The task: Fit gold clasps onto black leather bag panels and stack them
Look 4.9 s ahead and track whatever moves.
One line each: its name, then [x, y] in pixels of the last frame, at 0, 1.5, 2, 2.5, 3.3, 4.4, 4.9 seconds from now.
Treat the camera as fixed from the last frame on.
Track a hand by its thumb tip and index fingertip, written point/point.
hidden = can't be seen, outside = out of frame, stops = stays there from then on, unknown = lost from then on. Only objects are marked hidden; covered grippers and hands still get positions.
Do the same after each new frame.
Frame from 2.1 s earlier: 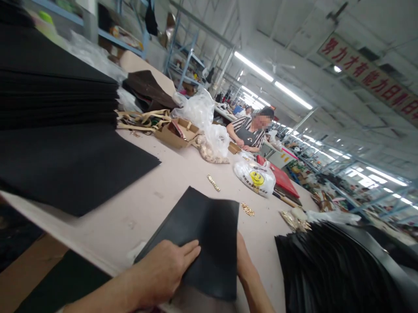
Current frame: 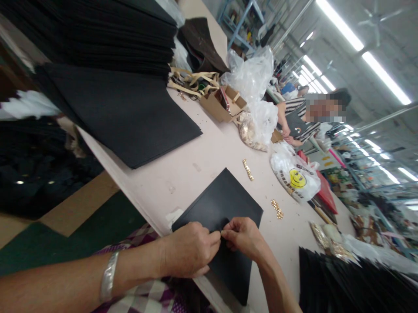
black leather panel: [223, 224] outside outside hidden hidden hidden hidden
black leather panel: [124, 115] [124, 115] [124, 115] [124, 115] [124, 115] [157, 195] [157, 185]
handful of gold clasps: hidden hidden hidden [229, 262] [116, 202] hidden hidden
small gold clasp: hidden hidden hidden hidden [182, 171] [146, 195] [158, 191]
right hand: [224, 232]/[224, 235] outside outside [272, 308]/[275, 284] [168, 161]/[165, 158] [143, 193]/[149, 194] [160, 188]/[173, 180]

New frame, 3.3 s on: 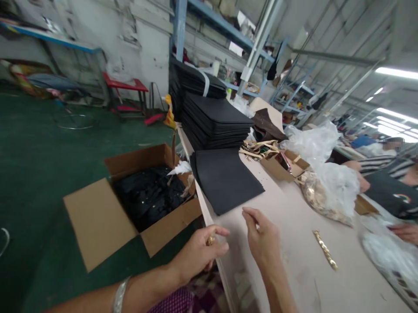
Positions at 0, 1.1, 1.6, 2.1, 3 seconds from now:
black leather panel: [227, 179] [233, 243] [242, 235] outside outside
small gold clasp: [257, 227] [228, 241] [241, 242] hidden hidden
right hand: [247, 214]/[243, 211] [228, 239]/[227, 241] [244, 239]/[251, 234] outside outside

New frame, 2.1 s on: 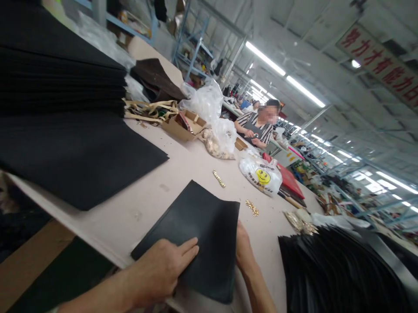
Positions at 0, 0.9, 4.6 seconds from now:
left hand: [166, 274]/[199, 248] [188, 287]/[190, 264] [196, 284]/[201, 282]
right hand: [232, 225]/[230, 220] [250, 215]/[249, 215] [234, 300]/[235, 283]

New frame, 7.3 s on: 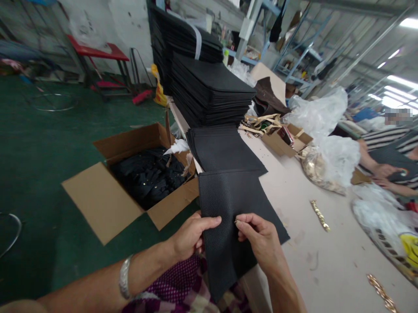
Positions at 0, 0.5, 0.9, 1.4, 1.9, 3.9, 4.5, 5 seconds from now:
black leather panel: [236, 226] [245, 222] [310, 263] [288, 272] [294, 277] hidden outside hidden
small gold clasp: [236, 221] [253, 229] hidden hidden hidden hidden hidden hidden
left hand: [224, 219]/[217, 233] [245, 237]/[254, 234] [265, 281]/[310, 277] [253, 291]/[285, 288] outside/[288, 292] unknown
right hand: [236, 220]/[235, 221] [253, 226]/[259, 222] unknown

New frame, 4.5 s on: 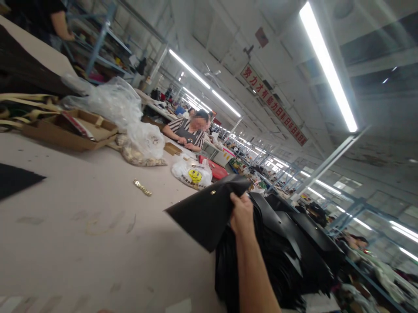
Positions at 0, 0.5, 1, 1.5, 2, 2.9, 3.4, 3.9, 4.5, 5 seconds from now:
black leather panel: [208, 209] [273, 220] hidden hidden hidden hidden hidden hidden hidden hidden
black leather panel: [14, 179] [14, 179] [14, 179] [14, 179] outside outside outside [90, 270] [92, 271] [92, 275]
right hand: [232, 195]/[232, 192] [296, 226]/[301, 234] unknown

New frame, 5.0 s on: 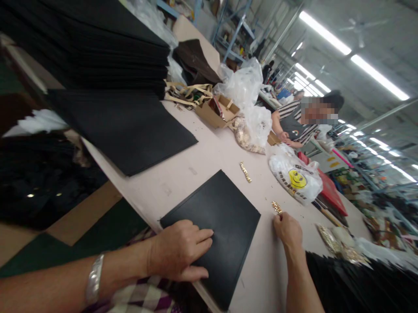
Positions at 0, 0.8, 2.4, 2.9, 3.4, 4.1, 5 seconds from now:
black leather panel: [217, 233] [209, 225] [350, 301] hidden hidden hidden hidden
handful of gold clasps: hidden hidden hidden [212, 263] [212, 265] hidden [76, 193]
left hand: [204, 276]/[211, 247] [204, 278]/[200, 254] unknown
right hand: [278, 217]/[276, 218] [214, 234]/[212, 240] outside unknown

